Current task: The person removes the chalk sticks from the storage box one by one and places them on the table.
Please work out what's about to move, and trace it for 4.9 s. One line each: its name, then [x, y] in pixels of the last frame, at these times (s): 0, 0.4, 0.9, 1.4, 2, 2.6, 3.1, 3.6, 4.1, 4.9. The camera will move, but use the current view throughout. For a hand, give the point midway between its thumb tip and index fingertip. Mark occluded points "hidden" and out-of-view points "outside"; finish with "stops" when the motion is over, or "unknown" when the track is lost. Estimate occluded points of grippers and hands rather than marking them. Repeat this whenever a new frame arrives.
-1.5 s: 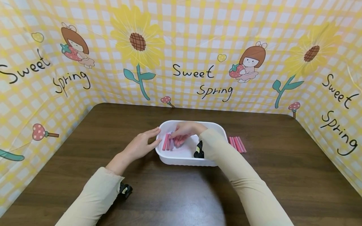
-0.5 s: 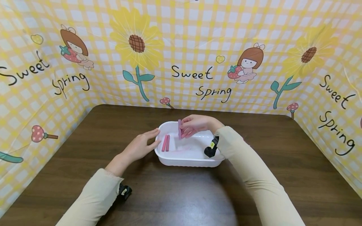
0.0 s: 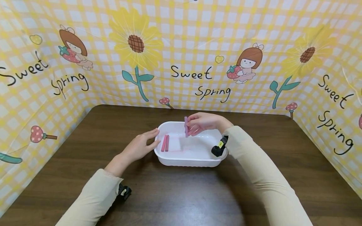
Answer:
light purple chalk stick: [186, 127] [193, 127] [202, 128] [209, 130] [220, 130] [230, 132] [238, 134] [246, 140] [244, 143] [242, 144]
right hand: [180, 125] [187, 126] [195, 127] [202, 128] [212, 129] [223, 130] [231, 132] [238, 137] [236, 142] [233, 136]

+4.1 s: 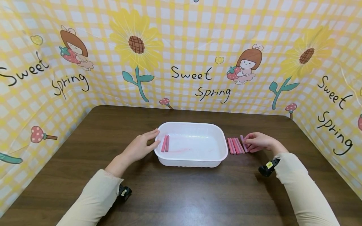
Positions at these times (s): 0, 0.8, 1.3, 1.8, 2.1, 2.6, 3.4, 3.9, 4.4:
right hand: [236, 142] [233, 136] [221, 129] [203, 128] [192, 129] [178, 130] [166, 133] [164, 140] [162, 141]

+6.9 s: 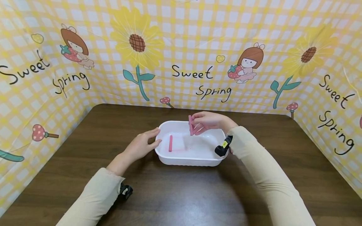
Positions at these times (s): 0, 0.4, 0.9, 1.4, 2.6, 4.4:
dusty pink chalk stick: [191, 125] [196, 125] [202, 127] [209, 128] [230, 131] [246, 144]
right hand: [184, 123] [189, 123] [196, 124] [202, 126] [223, 129] [237, 141]

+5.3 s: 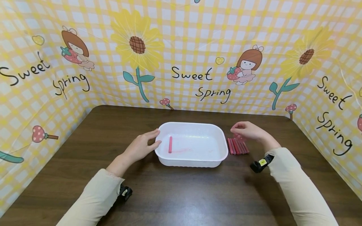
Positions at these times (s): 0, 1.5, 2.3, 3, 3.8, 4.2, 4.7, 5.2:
bright pink chalk stick: [170, 144] [170, 144] [170, 144] [170, 144] [173, 145] [172, 138] [176, 132] [182, 129]
right hand: [224, 130] [184, 127] [174, 133] [167, 141] [166, 144] [165, 137] [168, 129] [173, 126]

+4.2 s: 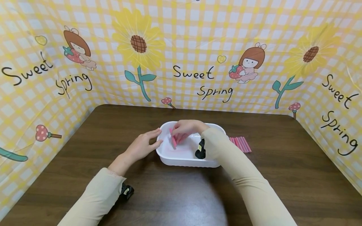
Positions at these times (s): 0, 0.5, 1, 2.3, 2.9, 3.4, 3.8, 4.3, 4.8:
bright pink chalk stick: [173, 137] [177, 131] [183, 128] [213, 125] [231, 128] [244, 131] [250, 137] [250, 143] hidden
right hand: [167, 137] [169, 128] [174, 125] [204, 122] [222, 124] [235, 128] [242, 135] [242, 141] unknown

